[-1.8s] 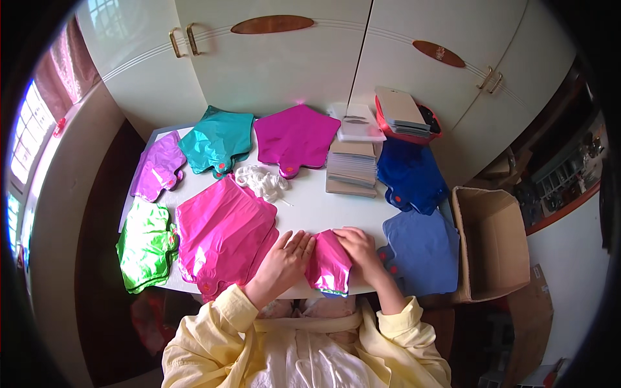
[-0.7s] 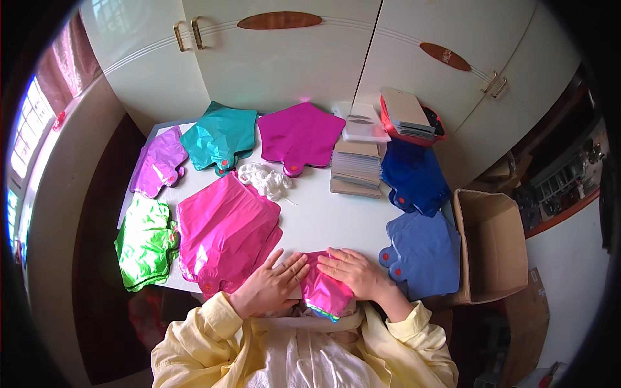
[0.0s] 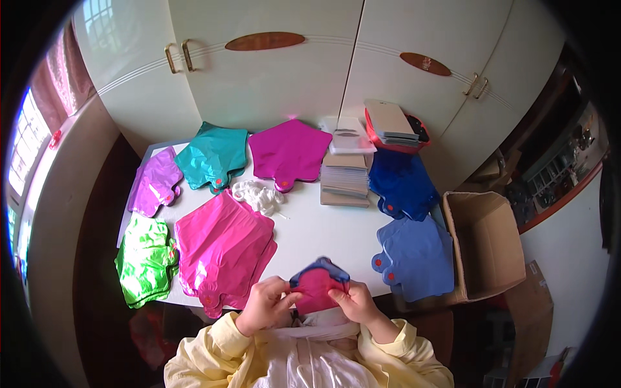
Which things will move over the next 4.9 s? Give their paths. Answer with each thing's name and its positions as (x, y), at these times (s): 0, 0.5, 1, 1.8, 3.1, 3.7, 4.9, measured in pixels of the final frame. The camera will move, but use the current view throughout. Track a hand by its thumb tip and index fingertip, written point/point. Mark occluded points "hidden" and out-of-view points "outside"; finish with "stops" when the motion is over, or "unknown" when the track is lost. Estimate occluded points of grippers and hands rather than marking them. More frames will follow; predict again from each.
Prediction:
folded pink foil balloon bundle: (317, 286) (312, 282) (313, 279) (322, 268) (328, 273) (325, 279) (322, 278)
left hand: (297, 296)/(293, 291) (291, 285)/(289, 290) (295, 283)/(286, 287) (308, 267)/(306, 267) (302, 269)/(304, 264) (303, 283)/(304, 279) (320, 312)/(313, 269)
right hand: (327, 290)/(327, 289) (335, 281)/(327, 281) (334, 275)/(334, 272) (337, 256)/(338, 261) (334, 245)/(329, 244) (328, 264)/(324, 253) (326, 278)/(327, 258)

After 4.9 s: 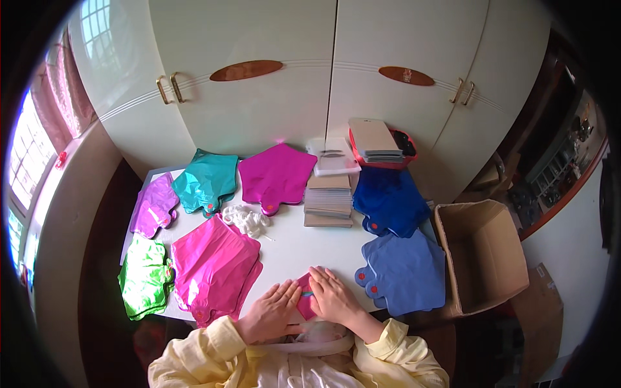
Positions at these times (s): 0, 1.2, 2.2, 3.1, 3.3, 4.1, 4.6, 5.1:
folded pink foil balloon bundle: (308, 296) (305, 293) (304, 297) (319, 316) (316, 290) (302, 285) stops
brown backing card with blue flap: hidden hidden hidden (301, 270) (289, 277) (307, 283) stops
left hand: (305, 328)/(298, 287) (322, 230)/(318, 220) (351, 228)/(339, 221) (279, 312)/(283, 305) (274, 322)/(276, 313) (291, 329)/(287, 300) (293, 331)/(294, 303) (290, 332)/(295, 303)
right hand: (312, 296)/(312, 276) (302, 304)/(298, 282) (302, 307)/(299, 282) (328, 321)/(321, 311) (317, 289)/(316, 274) (299, 284)/(308, 257) (308, 287)/(314, 259) (319, 304)/(301, 269)

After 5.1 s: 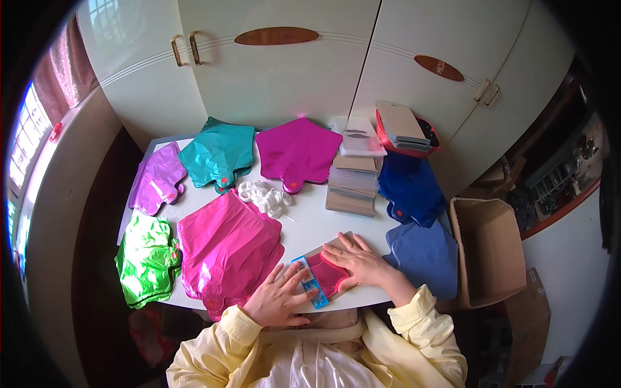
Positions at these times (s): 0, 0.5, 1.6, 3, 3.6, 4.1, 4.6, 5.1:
brown backing card with blue flap: (332, 270) (325, 264) (324, 263) (323, 262) (322, 264) (323, 266) (322, 260) (323, 260)
left hand: (309, 320)/(317, 290) (327, 329)/(334, 291) (329, 327)/(335, 291) (326, 325)/(335, 290) (327, 319)/(333, 290) (317, 303)/(333, 289) (318, 294)/(325, 283) (321, 295)/(330, 283)
right hand: (338, 291)/(322, 253) (308, 228)/(305, 219) (331, 246)/(339, 236) (326, 267)/(318, 262) (294, 243)/(293, 226) (300, 239)/(293, 223) (320, 180)/(315, 163) (365, 162)/(349, 143)

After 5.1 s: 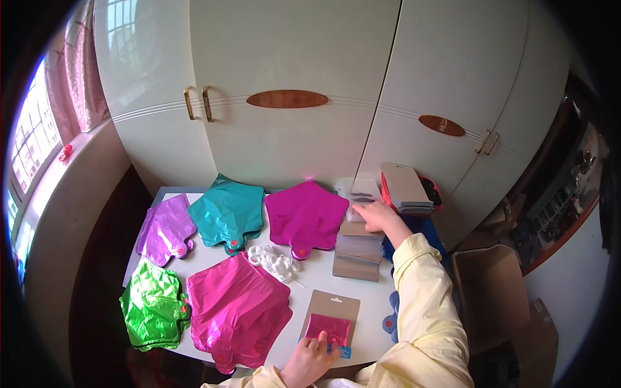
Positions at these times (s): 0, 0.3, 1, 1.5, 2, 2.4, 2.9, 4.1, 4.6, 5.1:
stack of clear plastic bags: (361, 199) (361, 198) (361, 196) (366, 213) (376, 218) (366, 207) (378, 203) (407, 307) stops
small stack of brown cards: hidden hidden hidden hidden hidden (362, 229) (362, 229) (362, 229) (362, 222) (361, 216)
left hand: (327, 354)/(336, 343) (327, 353)/(336, 343) (327, 352)/(336, 343) (327, 353)/(336, 344) (325, 353)/(334, 344) (325, 357)/(331, 345) (318, 352)/(320, 349) stops
right hand: (370, 225)/(356, 206) (367, 218)/(356, 206) (360, 212)/(358, 208) (367, 230)/(367, 227) (376, 230)/(373, 217) (374, 213)/(372, 203) (396, 215)/(400, 202) (365, 255)/(364, 244) (367, 250)/(361, 240) (365, 239)/(363, 234)

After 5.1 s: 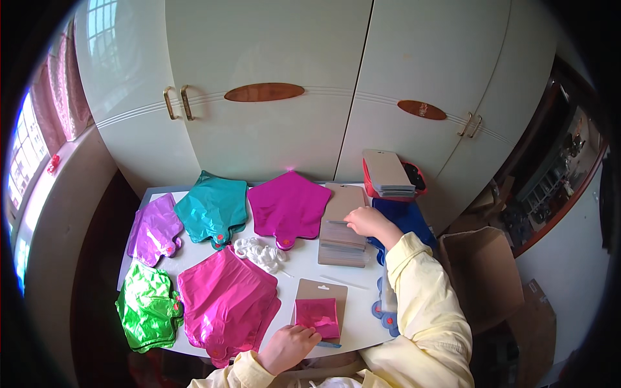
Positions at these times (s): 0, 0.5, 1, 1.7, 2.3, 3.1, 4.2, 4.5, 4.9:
stack of clear plastic bags: (388, 290) (388, 290) (388, 290) (388, 290) (415, 280) (414, 264) (347, 203) stops
small stack of brown cards: (344, 204) (344, 191) (348, 188) (346, 192) (349, 194) (349, 194) hidden hidden hidden
right hand: (351, 226)/(348, 222) (353, 207)/(350, 208) (357, 205)/(355, 204) (349, 212)/(352, 210) (413, 308)/(409, 276) (418, 276)/(417, 270) (352, 216)/(350, 215) (353, 221)/(351, 219) (348, 231)/(356, 215)

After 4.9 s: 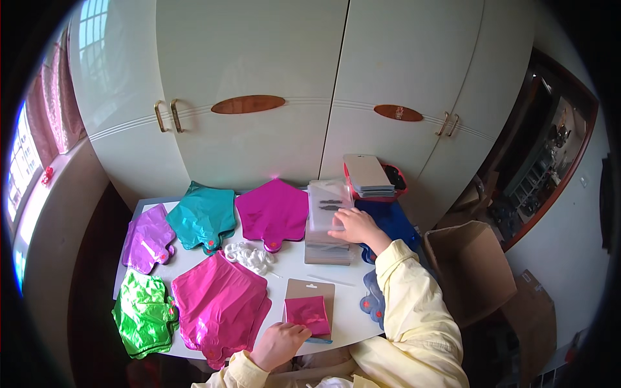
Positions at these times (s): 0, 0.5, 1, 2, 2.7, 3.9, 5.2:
folded pink foil balloon bundle: (307, 316) (307, 316) (309, 319) (308, 318) (309, 321) (308, 338) (310, 327)
left hand: (300, 339)/(303, 336) (299, 337)/(302, 334) (300, 343)/(303, 336) (295, 355)/(299, 349) (307, 350)/(305, 342) (288, 349)/(299, 333) (293, 338)/(290, 332)
right hand: (332, 232)/(338, 216) (330, 307)/(323, 295) (312, 307)/(306, 299) (316, 334)/(309, 321) (313, 317)/(317, 299) (313, 355)/(307, 345) (328, 334)/(326, 326)

